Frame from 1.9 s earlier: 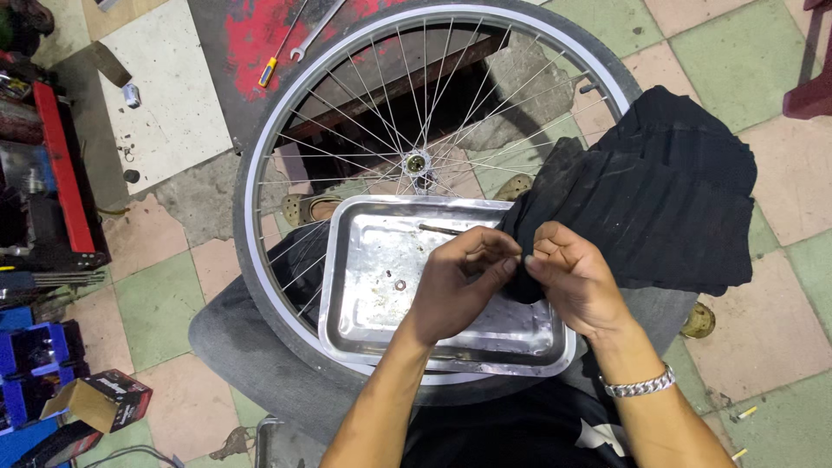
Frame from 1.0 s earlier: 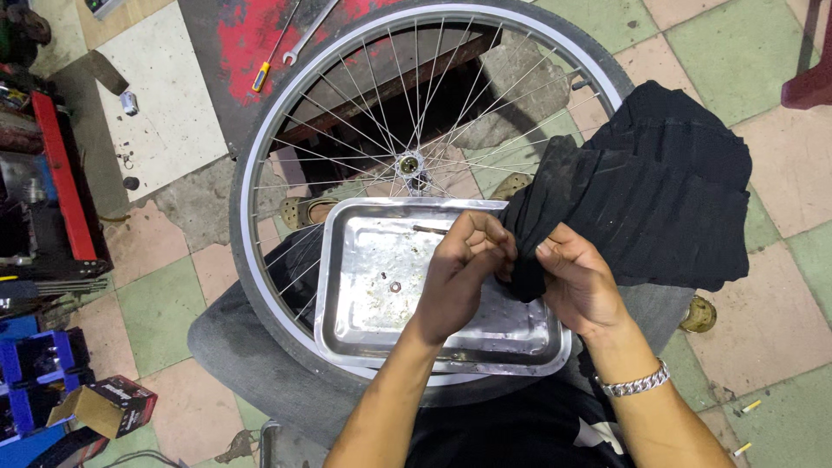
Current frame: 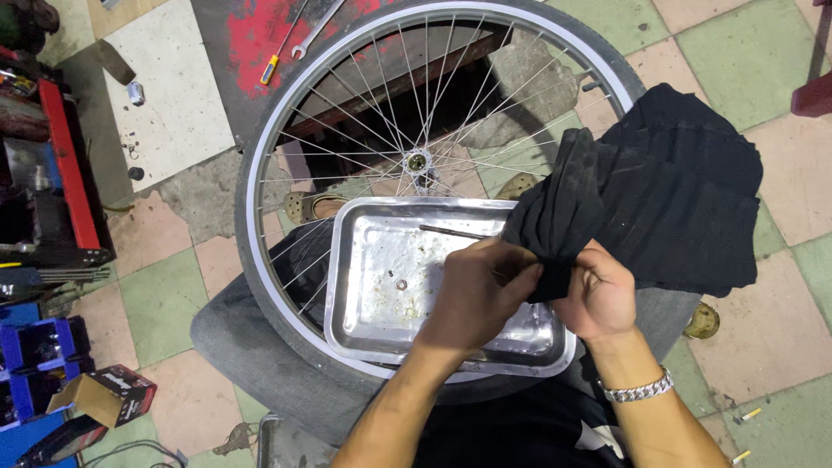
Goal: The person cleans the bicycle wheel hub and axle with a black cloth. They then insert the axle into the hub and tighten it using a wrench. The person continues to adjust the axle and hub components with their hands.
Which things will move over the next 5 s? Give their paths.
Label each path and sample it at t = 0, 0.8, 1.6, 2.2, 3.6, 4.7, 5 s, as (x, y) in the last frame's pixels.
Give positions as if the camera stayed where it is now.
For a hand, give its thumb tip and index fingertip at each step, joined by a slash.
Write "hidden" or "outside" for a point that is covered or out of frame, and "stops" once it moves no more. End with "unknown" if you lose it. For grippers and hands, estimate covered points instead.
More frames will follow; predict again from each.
black cloth: (650, 195) (650, 202) (647, 202) (645, 203) (647, 205) (662, 208) (661, 208)
left hand: (540, 269)/(532, 257) (413, 166)/(410, 163) (416, 173)/(420, 163) (412, 176)/(422, 165) (439, 287)/(431, 268) (556, 286)/(569, 262) (560, 282)/(573, 259)
right hand: (576, 250)/(550, 232) (577, 263)/(546, 238) (576, 263)/(551, 243) (575, 262)/(548, 242) (609, 265)/(579, 244) (590, 275)/(592, 254) (592, 278)/(591, 233)

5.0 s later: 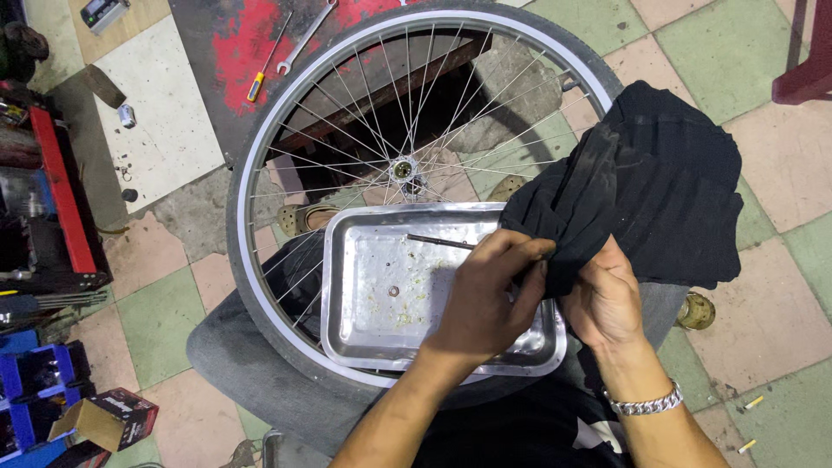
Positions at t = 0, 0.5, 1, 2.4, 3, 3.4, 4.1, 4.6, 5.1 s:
black cloth: (637, 190) (631, 189) (632, 190) (626, 193) (625, 194) (625, 195) (628, 186) (620, 192) (632, 194)
left hand: (542, 267)/(552, 243) (540, 261)/(546, 238) (537, 262)/(536, 244) (398, 176)/(395, 171) (399, 173)/(394, 169) (395, 175)/(395, 170) (356, 188)/(358, 175) (380, 273)/(376, 267) (573, 284)/(569, 263)
right hand: (577, 264)/(572, 219) (566, 254)/(571, 220) (562, 255)/(578, 241) (549, 262)/(565, 256) (551, 265)/(566, 252) (551, 264)/(566, 251) (556, 259)/(563, 218) (596, 269)/(588, 245) (610, 285)/(592, 237)

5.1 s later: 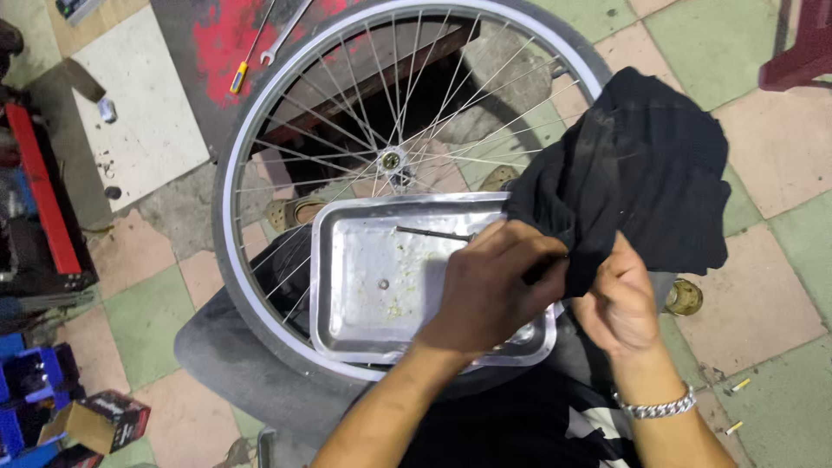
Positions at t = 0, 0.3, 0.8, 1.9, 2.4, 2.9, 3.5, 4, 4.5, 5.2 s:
black cloth: (624, 179) (638, 178) (635, 183) (633, 182) (628, 186) (619, 183) (607, 183) stops
left hand: (566, 271)/(561, 249) (554, 287)/(573, 258) (554, 278)/(568, 256) (541, 265)/(545, 243) (533, 267)/(529, 253) (527, 262)/(527, 244) (518, 264)/(514, 251) (375, 180)/(377, 167) (379, 176)/(382, 166) (374, 182)/(384, 172)
right hand: (602, 272)/(585, 224) (580, 275)/(585, 248) (576, 288)/(576, 235) (562, 239)/(577, 214) (544, 265)/(564, 212) (540, 240)/(561, 217) (533, 249)/(552, 230) (529, 258)/(547, 232) (529, 258)/(550, 234) (541, 253)/(557, 225)

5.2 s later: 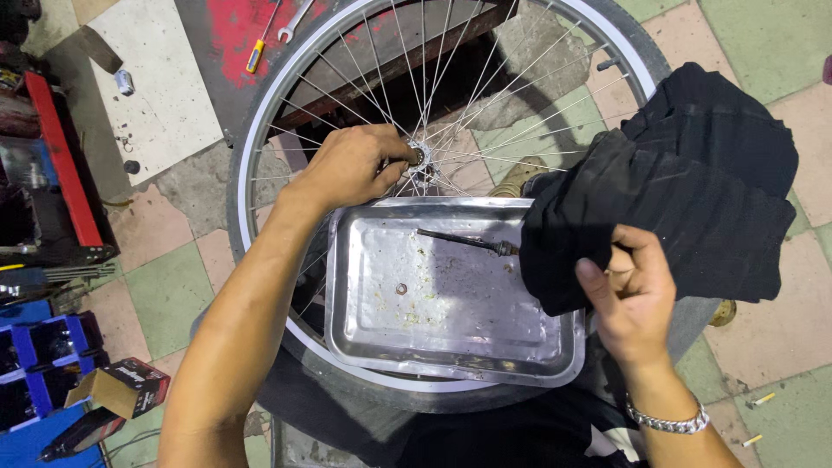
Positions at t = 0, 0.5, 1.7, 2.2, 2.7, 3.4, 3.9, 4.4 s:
black cloth: (673, 192) (684, 191) (685, 202) (688, 184) (710, 194) (691, 205) (668, 196) (664, 188)
left hand: (400, 169)/(411, 158) (442, 234)/(452, 221) (492, 247)/(489, 249) (590, 280)/(587, 264) (598, 291)/(615, 273) (608, 298)/(610, 270) (588, 255)/(580, 245) (553, 252)/(555, 246)
right hand: (584, 264)/(605, 233) (696, 271)/(685, 186) (649, 275)/(653, 197) (677, 262)/(632, 236) (627, 266)/(634, 253) (627, 250)/(636, 223) (607, 244)/(637, 231) (579, 259)/(607, 235)

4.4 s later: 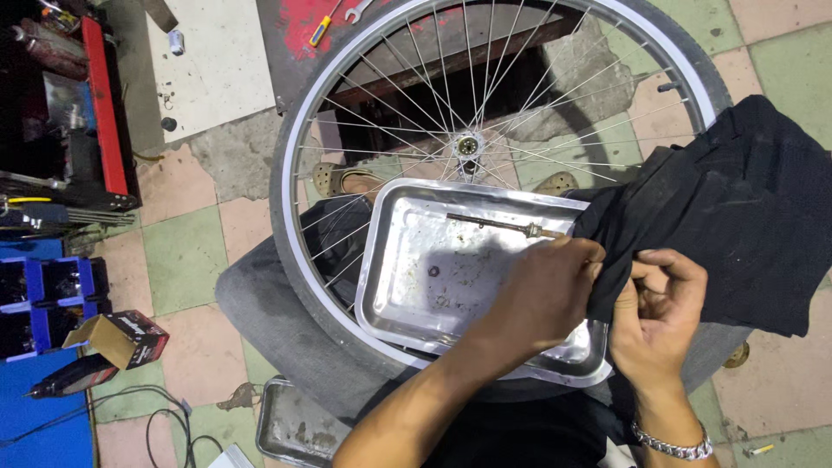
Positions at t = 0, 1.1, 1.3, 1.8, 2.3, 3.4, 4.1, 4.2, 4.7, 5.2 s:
black cloth: (718, 218) (713, 208) (715, 210) (714, 210) (715, 212) outside outside outside (591, 93) (617, 106)
metal wheel axle with cone nut: (506, 225) (506, 225) (506, 225) (506, 225) (506, 225) (506, 225) (506, 225) (506, 225) (506, 225) (538, 242)
left hand: (602, 262)/(602, 258) (463, 141)/(464, 133) (457, 127)/(459, 120) (456, 152)/(466, 141) (483, 155)/(496, 138) (411, 286)/(412, 268) (437, 289)/(436, 270) (433, 281)/(431, 262) (397, 274)/(395, 254) (426, 144)/(399, 162)
right hand: (618, 276)/(650, 257) (628, 274)/(652, 257) (627, 274)/(650, 260) (627, 273)/(651, 255) (650, 273)/(669, 252) outside (580, 150)/(588, 101) (556, 153)/(558, 105) (573, 199)/(588, 165) (587, 265)/(597, 252)

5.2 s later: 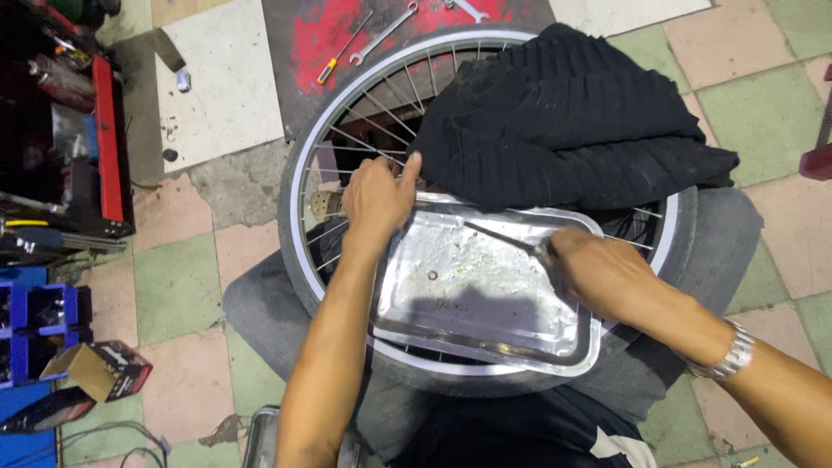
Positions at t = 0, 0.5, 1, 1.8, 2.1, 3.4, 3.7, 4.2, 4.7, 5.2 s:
black cloth: (566, 124) (585, 125) (653, 161) (647, 169) (643, 172) (650, 167) (647, 159) (655, 160) (641, 161) (643, 161)
metal wheel axle with cone nut: (512, 242) (617, 230) (600, 238) (592, 257) (563, 261) (576, 251) (571, 246) (579, 242) (605, 242) (616, 262)
left hand: (416, 159)/(392, 176) (460, 126)/(452, 129) (602, 263)/(621, 261) (605, 266)/(608, 267) (601, 279)/(600, 257) (579, 273)/(584, 254) (584, 274)/(587, 263) (586, 257)/(585, 266) (561, 232)/(580, 231) (582, 231)/(583, 235)
right hand: (555, 259)/(562, 248) (656, 286)/(626, 290) (638, 284)/(632, 272) (654, 286)/(660, 282) (634, 267)/(636, 301) (663, 265)/(650, 309) (649, 266)/(630, 300) (624, 275)/(632, 272) (652, 285)/(660, 277) (631, 295)/(643, 291)

